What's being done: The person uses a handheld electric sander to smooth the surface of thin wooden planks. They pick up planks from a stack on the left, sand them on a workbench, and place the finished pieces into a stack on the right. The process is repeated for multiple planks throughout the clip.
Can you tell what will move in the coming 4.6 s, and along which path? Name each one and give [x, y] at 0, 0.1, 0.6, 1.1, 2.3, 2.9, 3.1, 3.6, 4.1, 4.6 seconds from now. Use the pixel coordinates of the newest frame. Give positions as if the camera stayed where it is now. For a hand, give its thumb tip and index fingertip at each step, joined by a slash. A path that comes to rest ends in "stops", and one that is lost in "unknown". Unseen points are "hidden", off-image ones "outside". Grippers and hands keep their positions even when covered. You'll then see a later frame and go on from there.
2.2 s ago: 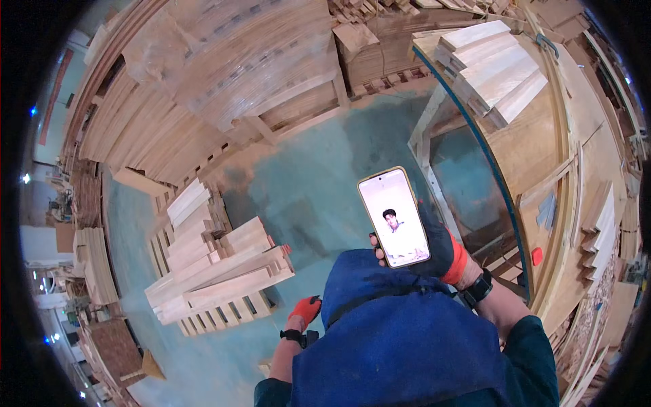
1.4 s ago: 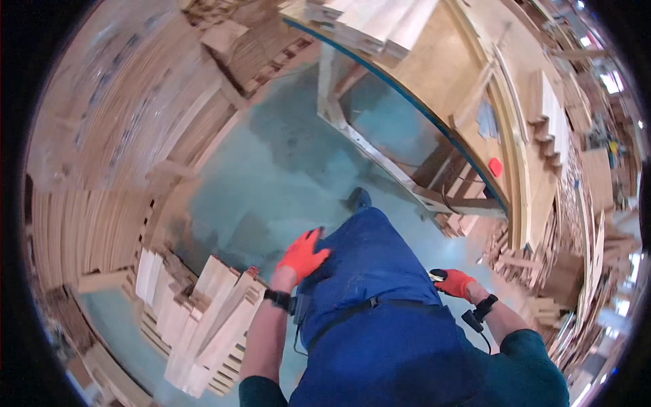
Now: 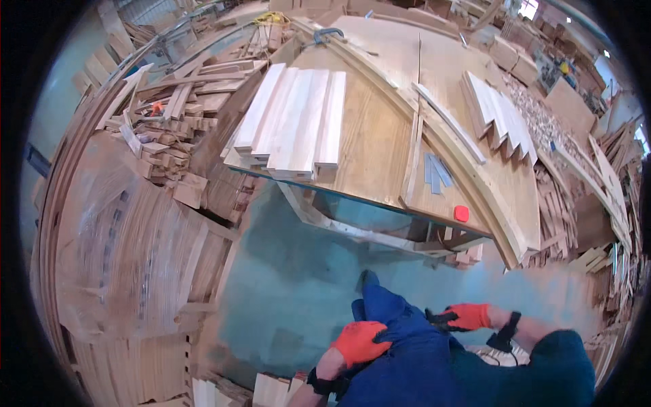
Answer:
smartphone: [441, 317] [431, 306] [438, 286] [419, 292] hidden hidden hidden hidden hidden hidden
thin pale wooden plank: [451, 120] [451, 120] [451, 120] [451, 120] [451, 120] [451, 120] [451, 120] [444, 110] [437, 113] [435, 120]
plywood sliding saw table with diagonal fence: [407, 112] [407, 112] [407, 112] [407, 112] [407, 112] [407, 112] [407, 112] [407, 112] [407, 112] [410, 92]
left hand: [390, 346]/[383, 332] [394, 335]/[388, 323] [398, 290]/[393, 289] [385, 285]/[383, 284] [371, 335]/[378, 331] [386, 294]/[391, 292] [388, 245]/[397, 242] [371, 175]/[371, 161] [379, 132]/[372, 117] [378, 130]/[370, 115]
right hand: [445, 327]/[432, 321] [432, 314]/[424, 307] [436, 291]/[430, 293] [430, 291]/[423, 297] [360, 352]/[360, 344] [372, 330]/[379, 322] [413, 289]/[419, 286] [447, 138]/[454, 128] [443, 126]/[445, 124] [440, 130]/[447, 123]

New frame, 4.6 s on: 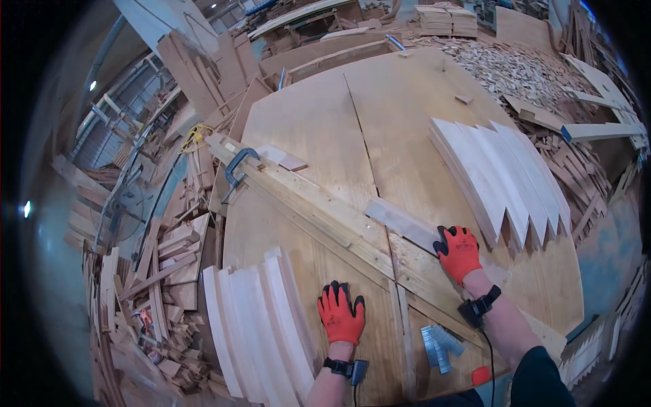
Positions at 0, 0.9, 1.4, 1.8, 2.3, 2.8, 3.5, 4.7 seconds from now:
thin pale wooden plank: [427, 237] [418, 230] [411, 224] [407, 220] [403, 218] [414, 229] [434, 256] [445, 279]
plywood sliding saw table with diagonal fence: [378, 198] [372, 200] [371, 194] [369, 190] [374, 185] [369, 192] [386, 220] [401, 249]
left hand: [360, 302]/[342, 286] [359, 291]/[341, 275] [357, 280]/[341, 264] [354, 273]/[339, 259] unknown
right hand: [438, 251]/[444, 230] [437, 252]/[443, 231] [432, 240]/[440, 220] [427, 235]/[436, 215] [423, 235]/[431, 215] [424, 243]/[434, 227] [414, 257]/[424, 242] [460, 314]/[470, 289]

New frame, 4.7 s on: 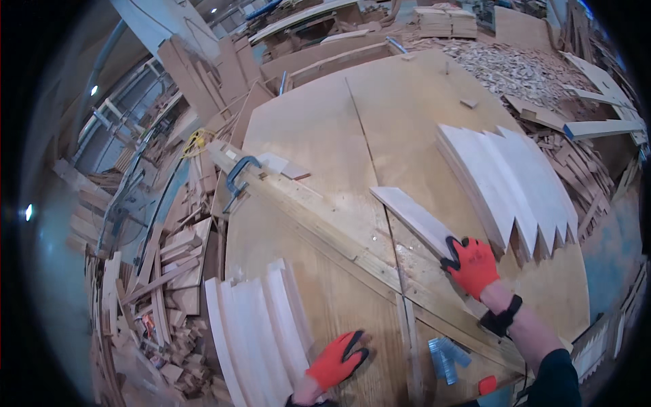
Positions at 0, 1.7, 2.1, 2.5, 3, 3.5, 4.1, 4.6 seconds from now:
thin pale wooden plank: [425, 224] [354, 201] [358, 194] [360, 192] [357, 188] [352, 191] [312, 180] [337, 154]
plywood sliding saw table with diagonal fence: [384, 203] [385, 207] [386, 203] [387, 207] [388, 203] [382, 210] [368, 207] [371, 164]
left hand: [361, 355]/[360, 334] [347, 214]/[340, 197] [350, 210]/[341, 195] [352, 211]/[344, 195] [350, 207]/[343, 192] [345, 207]/[338, 192] [307, 179]/[310, 168] [333, 166]/[325, 152]
right hand: [447, 267]/[455, 242] [418, 240]/[418, 219] [430, 276]/[437, 259] [431, 277]/[440, 261] [427, 273]/[437, 258] [425, 274]/[435, 260] [393, 251]/[406, 238] [377, 175]/[392, 163]

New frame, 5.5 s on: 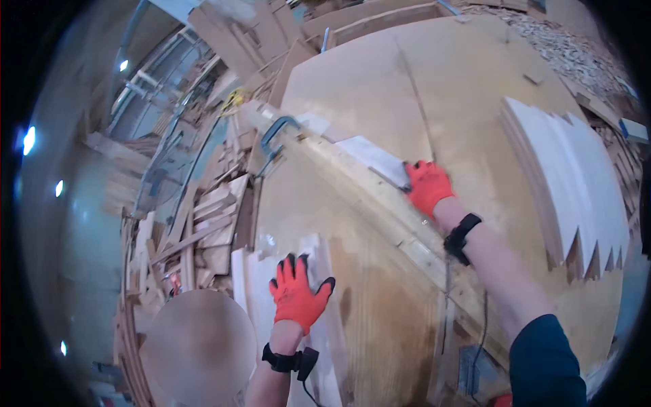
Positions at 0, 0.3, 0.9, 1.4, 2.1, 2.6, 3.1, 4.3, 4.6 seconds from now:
thin pale wooden plank: [378, 162] [382, 158] [437, 111] [571, 111] [584, 127] stops
thin pale wooden plank: [292, 305] [283, 310] [319, 266] [388, 169] [455, 131] [499, 163] [481, 151] [469, 170] [466, 171]
plywood sliding saw table with diagonal fence: [437, 183] [437, 183] [437, 183] [437, 183] [437, 183] [437, 183] [431, 124] [421, 139] [417, 142]
left hand: [336, 283]/[307, 256] [309, 307]/[274, 291] [288, 267]/[269, 243] [362, 221]/[357, 182] [492, 203]/[512, 186] [402, 177]/[387, 155] [399, 178]/[387, 153] [406, 176]/[396, 157] [406, 174]/[395, 155]
right hand: [406, 192]/[410, 167] [414, 180]/[413, 158] [490, 104]/[482, 91] [610, 141]/[607, 126] [531, 211]/[526, 174] [554, 231]/[555, 196] [503, 189]/[495, 169] [492, 198]/[490, 180] [490, 195]/[490, 178]

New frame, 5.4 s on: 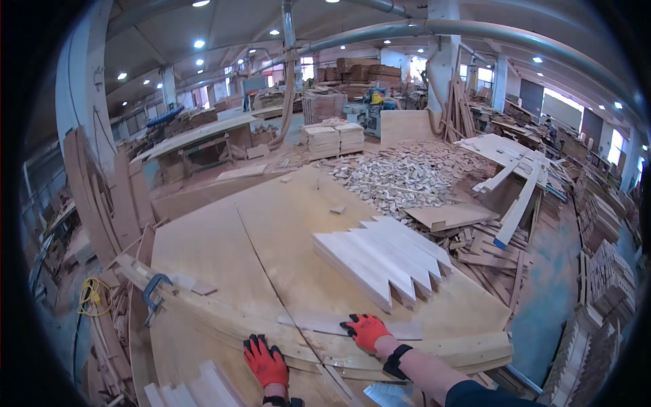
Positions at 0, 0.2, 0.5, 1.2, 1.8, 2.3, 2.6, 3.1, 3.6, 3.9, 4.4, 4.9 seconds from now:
thin pale wooden plank: [351, 326] [363, 339] [389, 367] [386, 394] [405, 400] [400, 394] [343, 393] [276, 390] [301, 391] [289, 378] [260, 328] [238, 295]
plywood sliding saw table with diagonal fence: [287, 310] [299, 324] [329, 362] outside outside outside outside outside outside outside [285, 347] [248, 294]
left hand: [274, 352]/[257, 339] [280, 367]/[263, 352] [290, 393]/[273, 380] outside outside outside outside outside [303, 405]/[284, 391] [284, 388]/[271, 375] [256, 333]/[246, 323] [236, 304]/[231, 298]
right hand: [351, 336]/[343, 326] [359, 347]/[350, 338] [374, 367]/[366, 358] [379, 403]/[382, 389] outside/[346, 404] outside/[437, 385] outside/[377, 389] [318, 404]/[311, 390] outside/[395, 405] outside/[414, 402] [366, 372]/[369, 356] [321, 338]/[325, 324]

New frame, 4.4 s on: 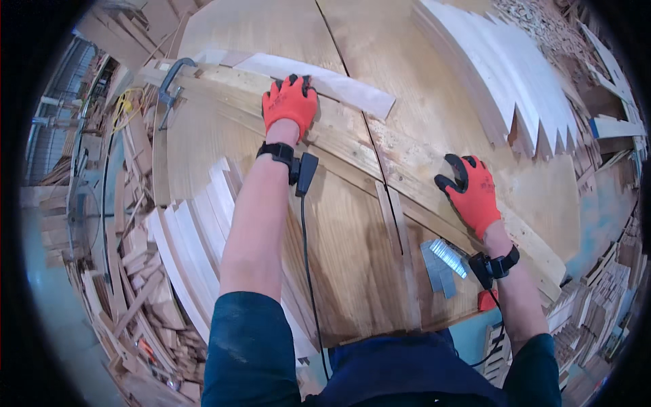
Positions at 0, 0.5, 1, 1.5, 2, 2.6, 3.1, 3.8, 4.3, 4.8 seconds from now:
thin pale wooden plank: [317, 80] [294, 42] [298, 41] [300, 64] [314, 128] [325, 153] [318, 157] [349, 144] [564, 146] [546, 150]
plywood sliding saw table with diagonal fence: [356, 97] [311, 30] [337, 25] [344, 52] [369, 134] [388, 166] [390, 174] stops
left hand: [309, 86]/[298, 75] [290, 54]/[285, 48] [286, 53]/[279, 43] [290, 78]/[282, 65] [297, 143]/[291, 131] [342, 179]/[325, 160] [348, 181]/[329, 164] [290, 323]/[235, 310] [250, 332]/[214, 328] [239, 331]/[215, 323]
right hand: [441, 177]/[450, 157] [397, 109]/[406, 93] [398, 100]/[408, 89] [412, 138]/[421, 125] [434, 234]/[443, 218] [411, 211]/[425, 189] [392, 164]/[394, 127] [386, 169]/[383, 147] [546, 211]/[559, 178] [526, 197]/[545, 169]

